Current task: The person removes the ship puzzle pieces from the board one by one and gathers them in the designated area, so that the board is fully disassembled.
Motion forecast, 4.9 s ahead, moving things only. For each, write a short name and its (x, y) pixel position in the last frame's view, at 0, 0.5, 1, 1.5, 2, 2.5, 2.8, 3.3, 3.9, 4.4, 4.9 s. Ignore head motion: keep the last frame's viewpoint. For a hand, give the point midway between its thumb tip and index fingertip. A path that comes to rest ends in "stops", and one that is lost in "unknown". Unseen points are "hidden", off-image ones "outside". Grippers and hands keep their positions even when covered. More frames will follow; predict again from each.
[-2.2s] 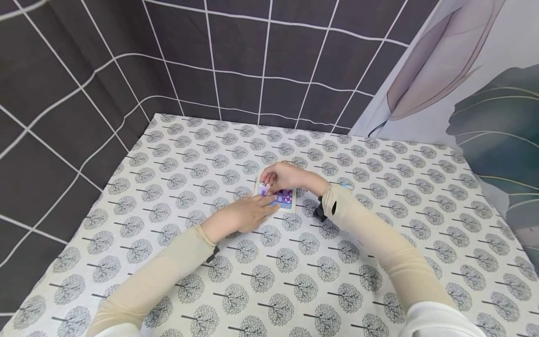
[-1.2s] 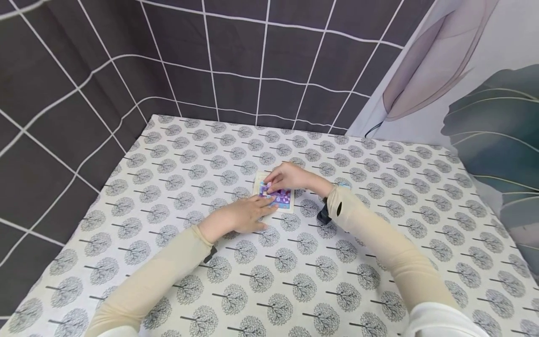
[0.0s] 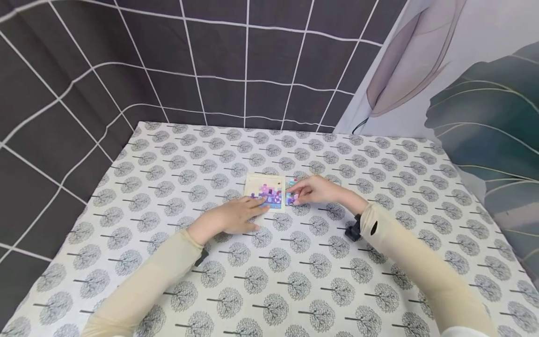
right hand: (295, 199) (298, 201) (298, 202) (296, 203) (297, 198) (295, 197) (296, 197) (298, 195) (291, 189) (277, 182) (267, 185)

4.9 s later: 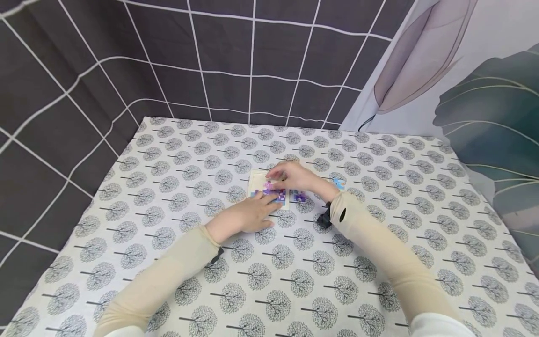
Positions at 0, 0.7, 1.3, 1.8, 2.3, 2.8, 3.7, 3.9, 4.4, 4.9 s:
pink puzzle piece: (269, 187) (269, 187) (269, 187) (269, 187) (269, 187) (270, 185) (296, 193) (301, 192) (310, 194) (317, 197)
right hand: (272, 182) (271, 188) (271, 188) (271, 188) (272, 189) (272, 187) (298, 195) (303, 197) (313, 199) (320, 201)

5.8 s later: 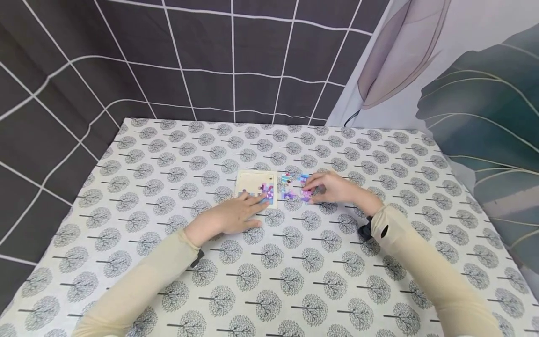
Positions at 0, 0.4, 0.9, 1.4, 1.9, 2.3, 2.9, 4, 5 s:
right hand: (310, 197) (310, 198) (311, 199) (315, 184) (302, 182) (287, 181) (267, 186) stops

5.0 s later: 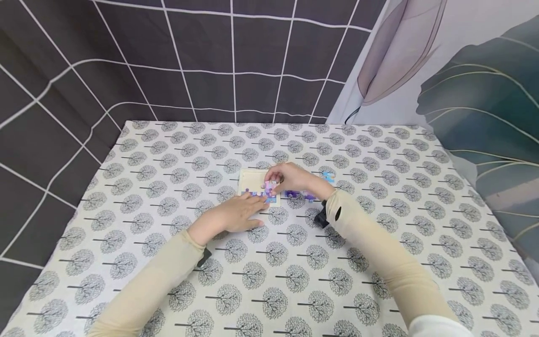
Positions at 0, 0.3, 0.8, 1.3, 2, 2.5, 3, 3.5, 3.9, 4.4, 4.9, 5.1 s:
dark purple and white puzzle piece: (270, 186) (270, 187) (270, 188) (274, 186) (293, 188) (309, 190) (326, 190) (331, 192) stops
right hand: (272, 188) (272, 188) (274, 188) (278, 187) (297, 191) (314, 193) (329, 193) (335, 196) stops

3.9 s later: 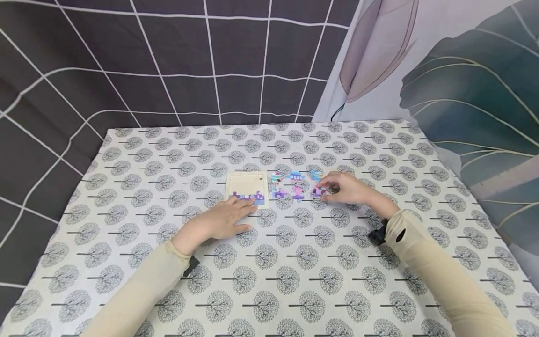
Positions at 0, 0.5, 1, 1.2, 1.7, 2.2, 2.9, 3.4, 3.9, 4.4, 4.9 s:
right hand: (323, 194) (320, 195) (322, 193) (323, 191) (310, 189) (287, 185) (268, 185) (248, 188) (236, 194) (234, 198) (235, 199)

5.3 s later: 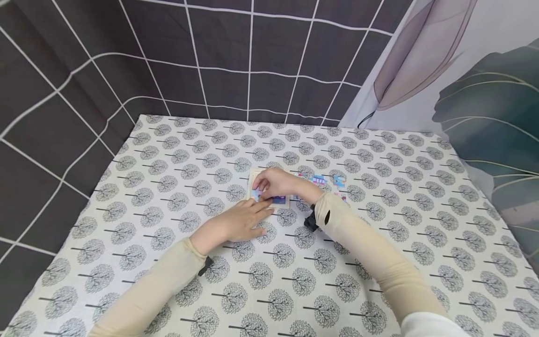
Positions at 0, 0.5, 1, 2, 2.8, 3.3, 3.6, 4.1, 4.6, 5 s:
light blue corner puzzle piece: (256, 194) (256, 193) (259, 189) (285, 196) (306, 208) (304, 212) stops
right hand: (260, 195) (260, 195) (262, 193) (288, 199) (309, 212) (305, 216) (306, 217) (297, 202) (279, 193) (268, 197)

